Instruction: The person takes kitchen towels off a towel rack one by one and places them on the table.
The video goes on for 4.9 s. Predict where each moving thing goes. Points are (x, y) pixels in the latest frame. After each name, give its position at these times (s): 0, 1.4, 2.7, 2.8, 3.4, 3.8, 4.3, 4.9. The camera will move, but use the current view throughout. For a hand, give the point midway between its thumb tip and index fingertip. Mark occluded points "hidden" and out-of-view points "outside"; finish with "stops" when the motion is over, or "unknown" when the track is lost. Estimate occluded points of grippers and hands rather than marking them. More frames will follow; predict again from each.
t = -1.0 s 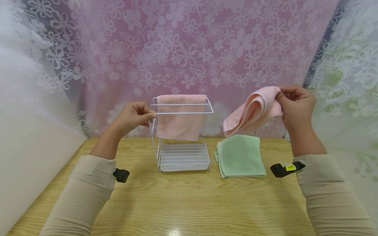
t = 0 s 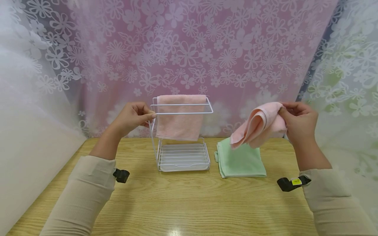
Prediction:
pink towel: (261, 125) (266, 152) (280, 157) (280, 157) (285, 158) (284, 157) (282, 157) (287, 159)
right hand: (282, 106) (292, 133) unknown

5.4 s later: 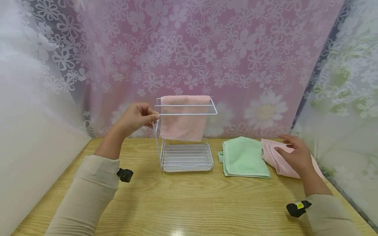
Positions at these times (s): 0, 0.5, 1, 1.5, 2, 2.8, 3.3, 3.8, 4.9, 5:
right hand: (279, 141) (271, 136) (264, 134) (258, 130) (253, 128) (237, 116) (223, 106) (212, 97) (199, 95) (198, 95)

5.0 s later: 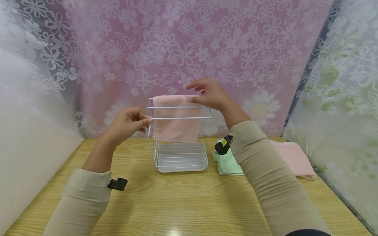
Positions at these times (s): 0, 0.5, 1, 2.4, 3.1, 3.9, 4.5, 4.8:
pink towel: (177, 119) (178, 119) (178, 119) (190, 104) (191, 101) (194, 93) (200, 90) (206, 88)
right hand: (192, 95) (191, 98) (191, 99) (205, 80) (209, 76) (214, 68) (222, 67) (229, 66)

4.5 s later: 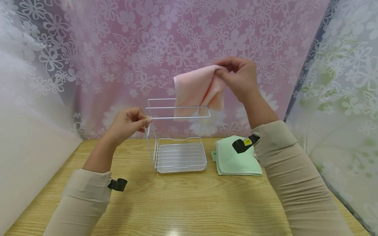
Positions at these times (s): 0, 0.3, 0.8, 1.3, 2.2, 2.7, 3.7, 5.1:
pink towel: (198, 90) (204, 88) (213, 87) (221, 84) (237, 86) (243, 94) (245, 121) (238, 151)
right hand: (220, 68) (227, 67) (236, 66) (245, 63) (264, 62) (268, 71) (267, 99) (260, 130)

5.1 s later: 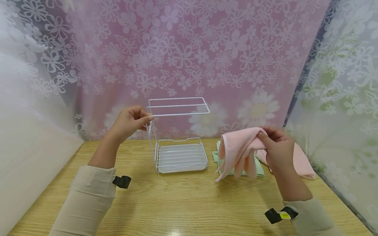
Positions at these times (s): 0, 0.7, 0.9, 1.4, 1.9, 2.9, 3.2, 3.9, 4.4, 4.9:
pink towel: (240, 151) (238, 164) (244, 167) (259, 175) (266, 181) (264, 185) (268, 192) stops
left hand: (156, 119) (156, 120) (156, 120) (156, 120) (156, 119) (156, 119) (156, 119) (152, 118) (151, 131) (149, 137)
right hand: (261, 130) (261, 146) (269, 150) (285, 165) (292, 176) (286, 185) (289, 189) (292, 183) (289, 172) (278, 166)

